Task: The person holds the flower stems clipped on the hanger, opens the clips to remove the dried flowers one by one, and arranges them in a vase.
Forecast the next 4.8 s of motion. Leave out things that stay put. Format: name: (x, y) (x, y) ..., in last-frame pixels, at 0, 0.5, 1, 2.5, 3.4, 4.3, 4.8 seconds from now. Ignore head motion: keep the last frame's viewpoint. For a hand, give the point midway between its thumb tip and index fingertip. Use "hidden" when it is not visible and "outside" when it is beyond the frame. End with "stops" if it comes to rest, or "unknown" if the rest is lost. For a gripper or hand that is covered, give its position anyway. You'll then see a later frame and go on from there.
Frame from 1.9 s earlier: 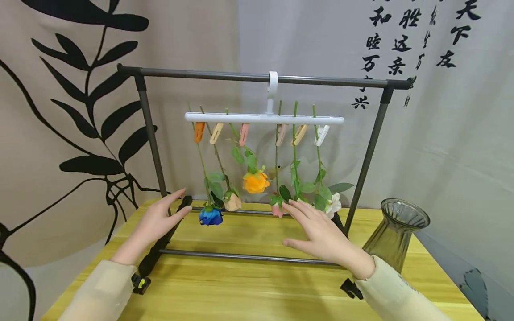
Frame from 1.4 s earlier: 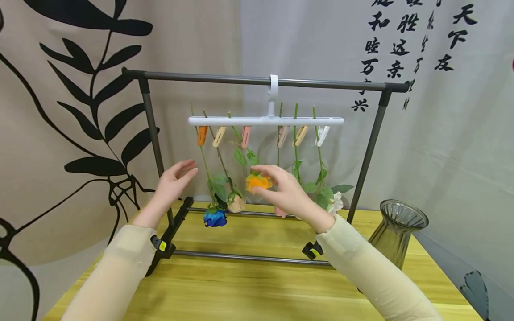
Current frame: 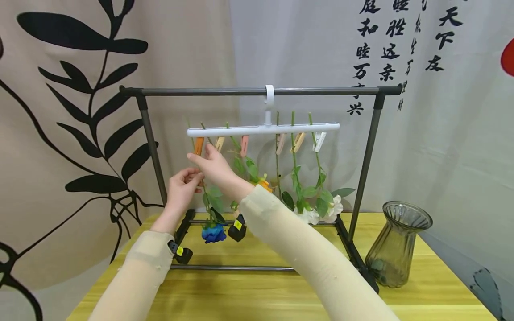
blue rose: (213, 226) (210, 230) (205, 232) (198, 237) (195, 251) (209, 267) (205, 273)
left hand: (198, 172) (198, 175) (197, 176) (186, 183) (187, 194) (217, 208) (224, 214)
right hand: (194, 147) (192, 143) (195, 140) (193, 153) (201, 190) (219, 195) (227, 202)

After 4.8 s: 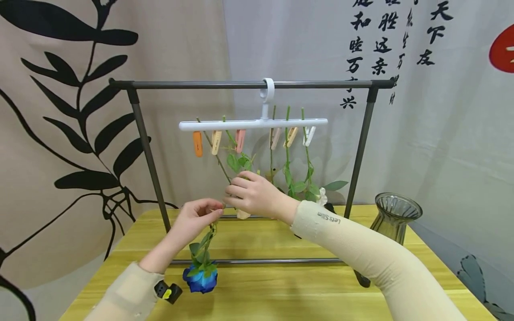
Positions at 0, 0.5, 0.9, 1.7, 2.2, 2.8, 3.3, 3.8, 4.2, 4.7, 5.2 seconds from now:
blue rose: (201, 267) (217, 255) (235, 238) (264, 199) (292, 163) (341, 132) (355, 135) (354, 146) (349, 150) (343, 153) (372, 174)
left hand: (219, 209) (211, 197) (206, 172) (209, 149) (208, 147) (209, 147) stops
right hand: (222, 197) (243, 190) (279, 179) (330, 165) (360, 161) (384, 178) (386, 192) (384, 202) (382, 205) stops

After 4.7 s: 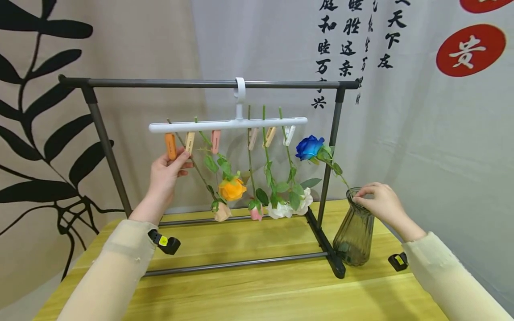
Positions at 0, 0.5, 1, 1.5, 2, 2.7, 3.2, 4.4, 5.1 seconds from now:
blue rose: (316, 152) (343, 171) stops
peach rose: (221, 207) (221, 207) (221, 207) (221, 207) (221, 207) (212, 209) (206, 207) (198, 218) (190, 233)
left hand: (184, 151) (184, 152) (182, 151) (182, 152) (182, 150) (178, 148) (177, 148) (184, 171) (181, 183)
right hand: (350, 199) (350, 200) (354, 187) (303, 161) (229, 155) (185, 139) (180, 133) (182, 138) (179, 139)

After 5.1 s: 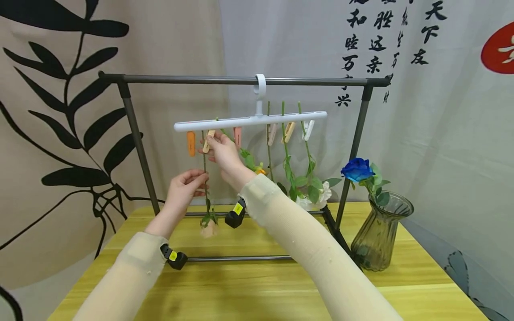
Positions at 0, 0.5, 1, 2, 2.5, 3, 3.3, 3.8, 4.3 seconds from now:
peach rose: (209, 221) (202, 227) (199, 233) (199, 243) (211, 247) (218, 253) (225, 250) (253, 211) (332, 129)
left hand: (203, 174) (200, 179) (196, 185) (204, 189) (222, 196) (235, 202) (235, 193) (218, 155) (228, 146)
right hand: (203, 133) (204, 133) (202, 134) (217, 169) (230, 191) (245, 195) (256, 192) (306, 171) (365, 158)

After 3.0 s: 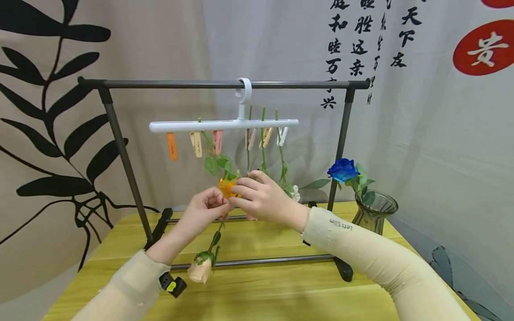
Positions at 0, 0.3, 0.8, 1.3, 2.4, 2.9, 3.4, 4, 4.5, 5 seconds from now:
peach rose: (206, 259) (212, 255) (240, 214) (316, 131) (380, 142) (372, 152) (378, 182) stops
left hand: (222, 206) (222, 196) (205, 159) (215, 149) stops
right hand: (232, 198) (243, 195) (292, 173) (349, 158) (370, 190) (369, 198) (371, 199) (375, 173) (265, 141) (218, 133)

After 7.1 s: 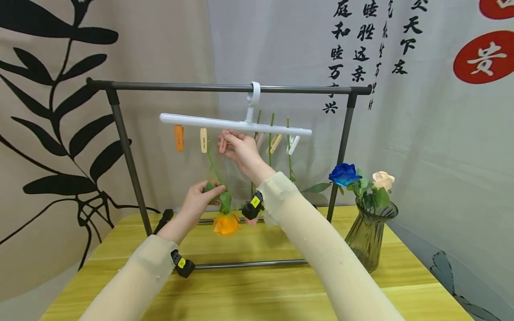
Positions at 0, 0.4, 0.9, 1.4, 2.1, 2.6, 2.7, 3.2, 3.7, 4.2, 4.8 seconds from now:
orange rose: (226, 217) (229, 220) (225, 230) (228, 253) (229, 259) (260, 221) (268, 211) (316, 166) (366, 140) (410, 146) (410, 166)
left hand: (220, 187) (224, 190) (224, 199) (233, 217) (240, 214) (242, 170) (243, 163) (253, 148) stops
right hand: (220, 133) (221, 139) (229, 167) (233, 193) (242, 209) (291, 184) (301, 179) (344, 174) (375, 169) (389, 184) (385, 199)

